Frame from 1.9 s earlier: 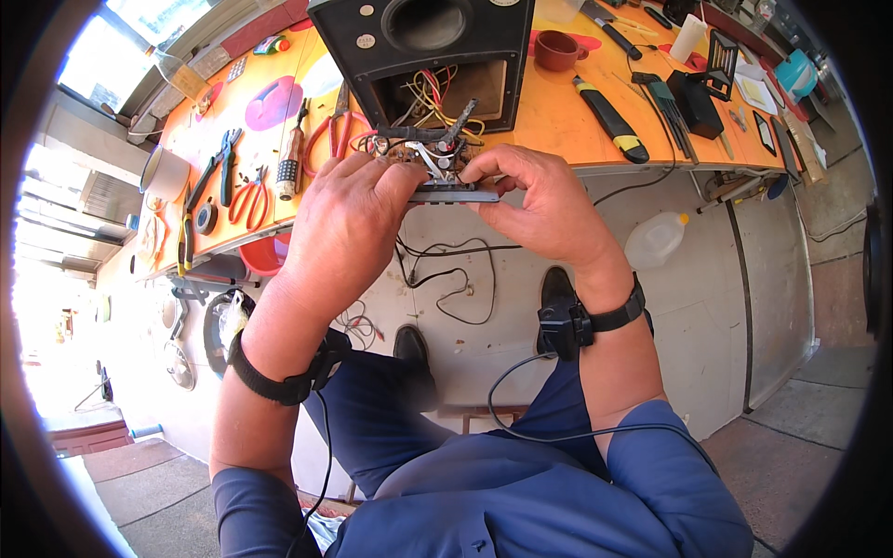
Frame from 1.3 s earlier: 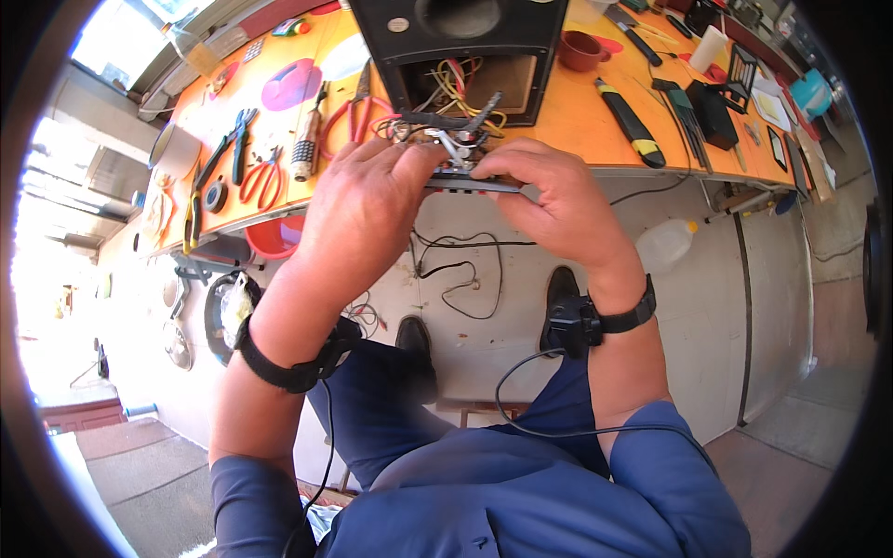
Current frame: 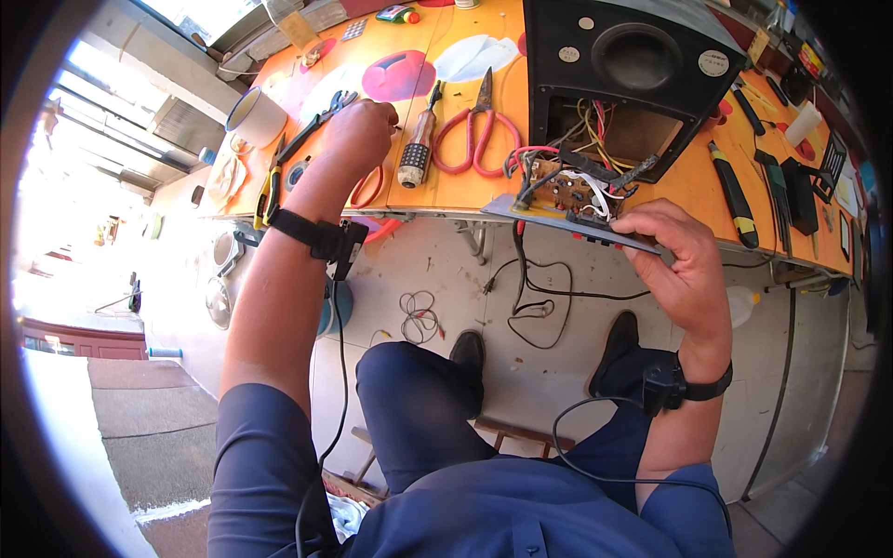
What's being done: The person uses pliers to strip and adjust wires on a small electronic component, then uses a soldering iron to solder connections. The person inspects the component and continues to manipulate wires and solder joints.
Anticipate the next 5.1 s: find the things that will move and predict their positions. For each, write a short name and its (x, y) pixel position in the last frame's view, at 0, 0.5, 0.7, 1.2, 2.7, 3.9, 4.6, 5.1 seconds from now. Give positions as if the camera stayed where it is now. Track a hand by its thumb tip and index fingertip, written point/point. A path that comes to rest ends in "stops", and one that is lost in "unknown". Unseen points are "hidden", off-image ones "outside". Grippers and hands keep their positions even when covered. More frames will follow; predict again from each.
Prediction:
left hand: (390, 129)/(390, 124) (394, 129)/(394, 126) (395, 128)/(390, 126) (391, 161)/(392, 158) (553, 216)/(554, 216) (540, 214)/(545, 213) stops
right hand: (631, 252)/(624, 229) (630, 251)/(620, 227) (631, 245)/(619, 226) (626, 241)/(618, 219) (617, 235)/(609, 211) (614, 241)/(601, 216) stops

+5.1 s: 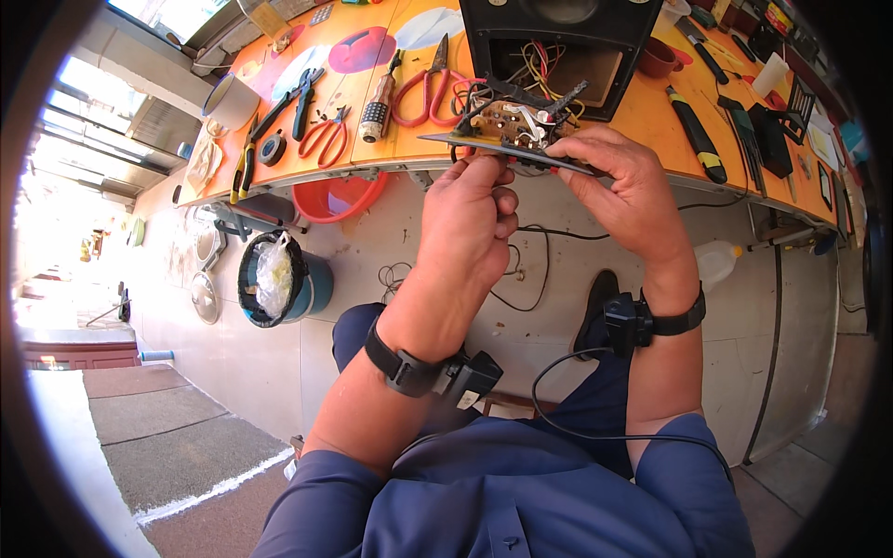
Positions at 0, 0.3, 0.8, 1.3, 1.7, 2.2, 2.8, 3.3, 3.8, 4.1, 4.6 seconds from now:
orange-handled screwdriver: (381, 98) (381, 98) (381, 98) (381, 98) (383, 92) (355, 229) (437, 282) (474, 268) (480, 264) stops
left hand: (493, 149)/(494, 157) (494, 153)/(499, 157) (492, 153)/(498, 157) (359, 81)/(359, 86) (392, 107)/(363, 98) (338, 254)/(363, 221) (398, 315)/(448, 309) (433, 300)/(478, 290) (439, 296)/(482, 292) stops

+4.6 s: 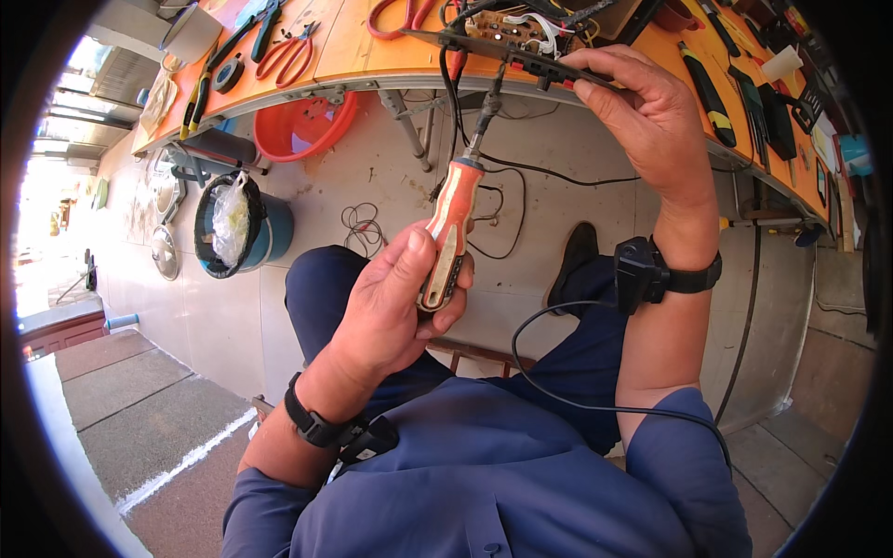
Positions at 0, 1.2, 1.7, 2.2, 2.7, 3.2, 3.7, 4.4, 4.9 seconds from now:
amplifier panel with circuit board: (512, 42) (518, 47) (521, 47) (530, 51) hidden hidden hidden hidden (493, 34)
orange-handled screwdriver: (462, 190) (324, 196) (341, 215) (443, 145) hidden hidden hidden hidden (387, 167)
left hand: (413, 226)/(464, 224) (294, 238)/(332, 216) (330, 234)/(330, 225) (453, 153)/(449, 154) (500, 137)/(497, 140) (513, 131)/(512, 133) (509, 131)/(510, 133) (472, 133)/(478, 133) (362, 179)/(374, 171)

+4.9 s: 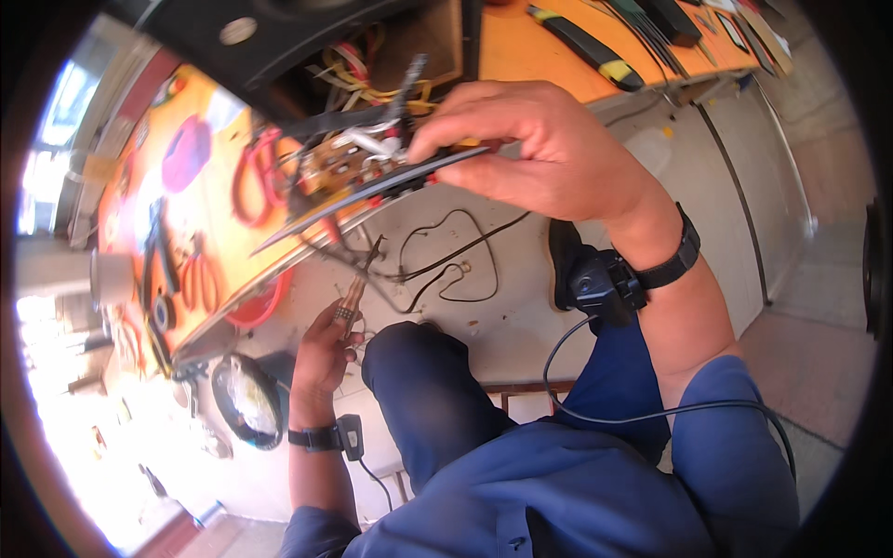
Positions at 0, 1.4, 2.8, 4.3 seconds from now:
amplifier panel with circuit board: (363, 179) (376, 162) (391, 173) (390, 187)
orange-handled screwdriver: (354, 292) (203, 276) (203, 173) (216, 128)
left hand: (341, 321)/(346, 302) (213, 319)/(201, 293) (207, 182)/(194, 169) (231, 124)/(226, 121)
right hand: (452, 176)/(423, 157) (466, 165)/(437, 150) (486, 183)/(460, 161) (488, 199)/(467, 170)

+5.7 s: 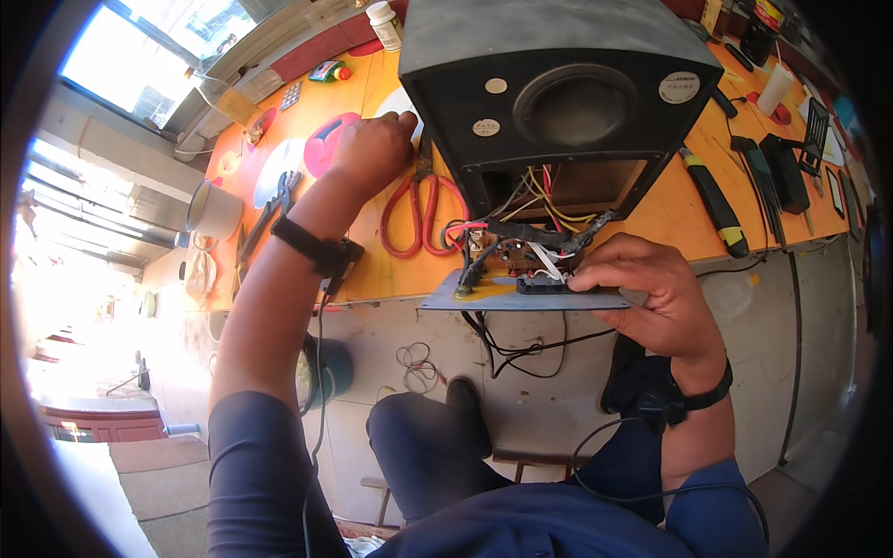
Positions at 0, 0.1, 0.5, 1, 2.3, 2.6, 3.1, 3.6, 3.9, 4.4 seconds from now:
amplifier panel with circuit board: (522, 276) (519, 276) (518, 276) (519, 279) (521, 263) (518, 259) (529, 245) (530, 251) stops
left hand: (403, 139)/(402, 130) (403, 139)/(402, 128) (402, 132)/(403, 120) (402, 130)/(399, 130) (304, 265)/(311, 245) (487, 353)/(498, 345) (515, 296)/(527, 289) (518, 274)/(524, 271) (521, 274)/(523, 270) (515, 269)/(516, 271)
right hand: (595, 310)/(579, 282) (588, 313)/(576, 282) (587, 317)/(574, 282) (601, 314)/(576, 283) (580, 292)/(568, 269) (581, 279)/(568, 257) (594, 261)/(578, 228) (598, 262)/(583, 227) (595, 265)/(579, 232) (591, 271)/(575, 244)

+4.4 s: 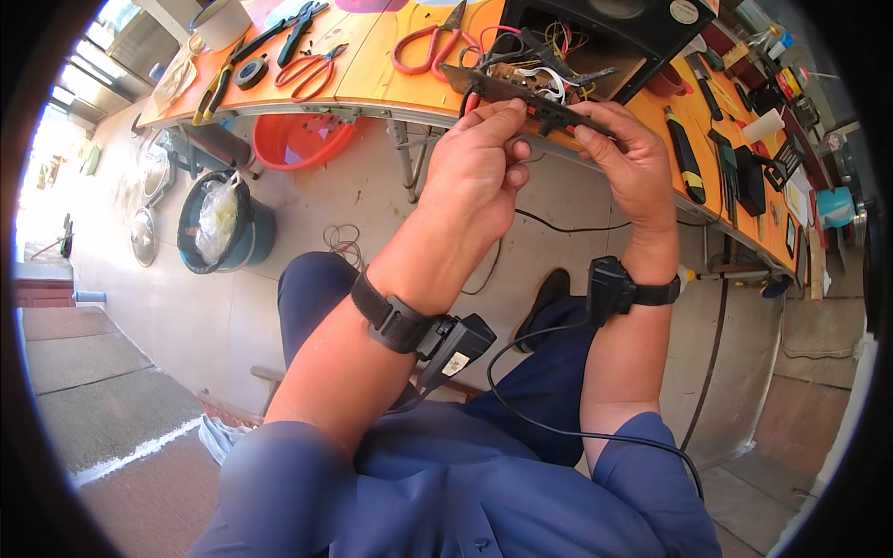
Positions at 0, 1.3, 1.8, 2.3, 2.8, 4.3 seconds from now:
amplifier panel with circuit board: (530, 98) (521, 95) stops
right hand: (578, 132)/(568, 109) (567, 136)/(560, 114) (566, 136)/(560, 111) (562, 135)/(554, 111) stops

